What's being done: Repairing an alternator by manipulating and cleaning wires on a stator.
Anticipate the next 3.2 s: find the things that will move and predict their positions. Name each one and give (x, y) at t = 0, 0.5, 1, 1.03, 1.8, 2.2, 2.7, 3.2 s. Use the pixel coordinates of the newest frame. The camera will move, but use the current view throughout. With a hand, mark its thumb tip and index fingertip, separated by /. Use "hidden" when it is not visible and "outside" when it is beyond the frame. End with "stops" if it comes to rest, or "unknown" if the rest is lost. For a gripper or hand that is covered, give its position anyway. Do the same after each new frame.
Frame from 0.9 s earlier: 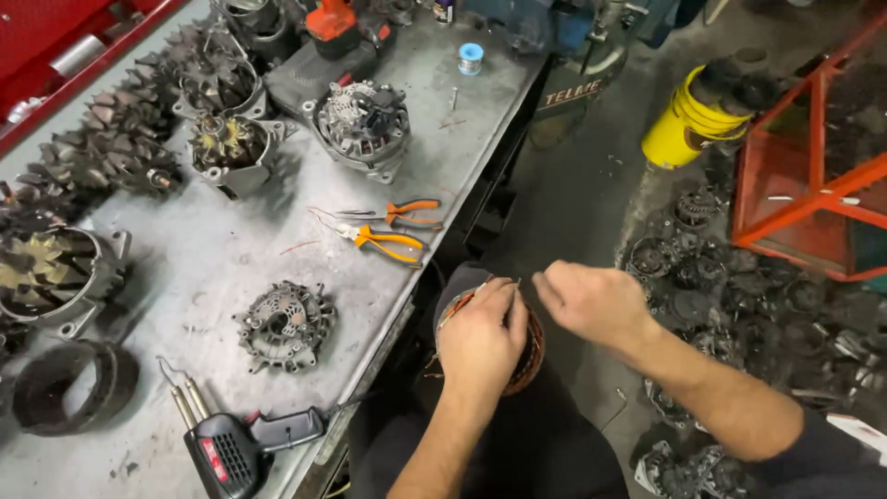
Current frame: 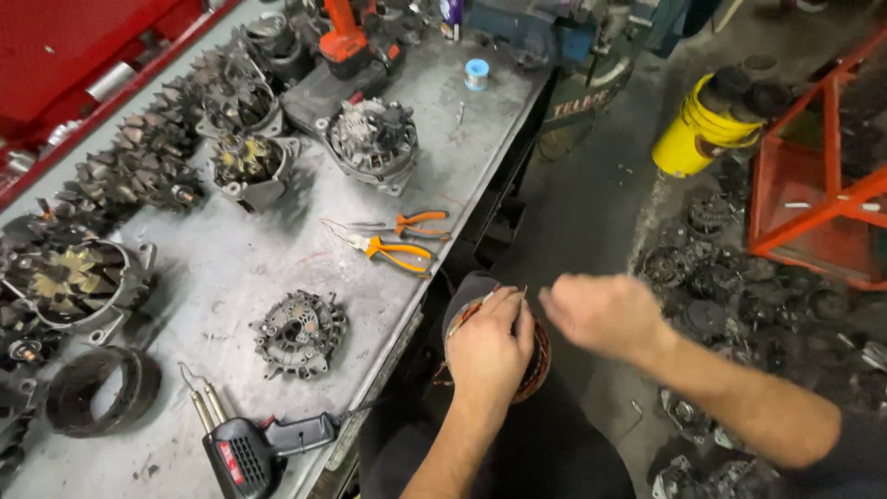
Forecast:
copper-wound stator ring: (496, 348) (498, 350) (498, 355) (500, 350) (509, 352) (495, 348) (477, 350) (438, 374)
thin metal scraper blade: hidden hidden hidden hidden hidden (534, 394) (457, 367) (409, 380)
left hand: (528, 303)/(525, 298) (527, 301)/(525, 295) (529, 302)/(525, 300) (531, 303)/(526, 301) (519, 311)/(523, 296) (507, 305)/(505, 294) (459, 292)/(472, 277) (388, 338)/(411, 344)
right hand: (544, 298)/(572, 303) (550, 295)/(578, 302) (550, 293)/(576, 299) (545, 306)/(570, 312) (552, 365)/(542, 342) (533, 358)/(528, 359) (488, 379)/(483, 349) (435, 381)/(427, 355)

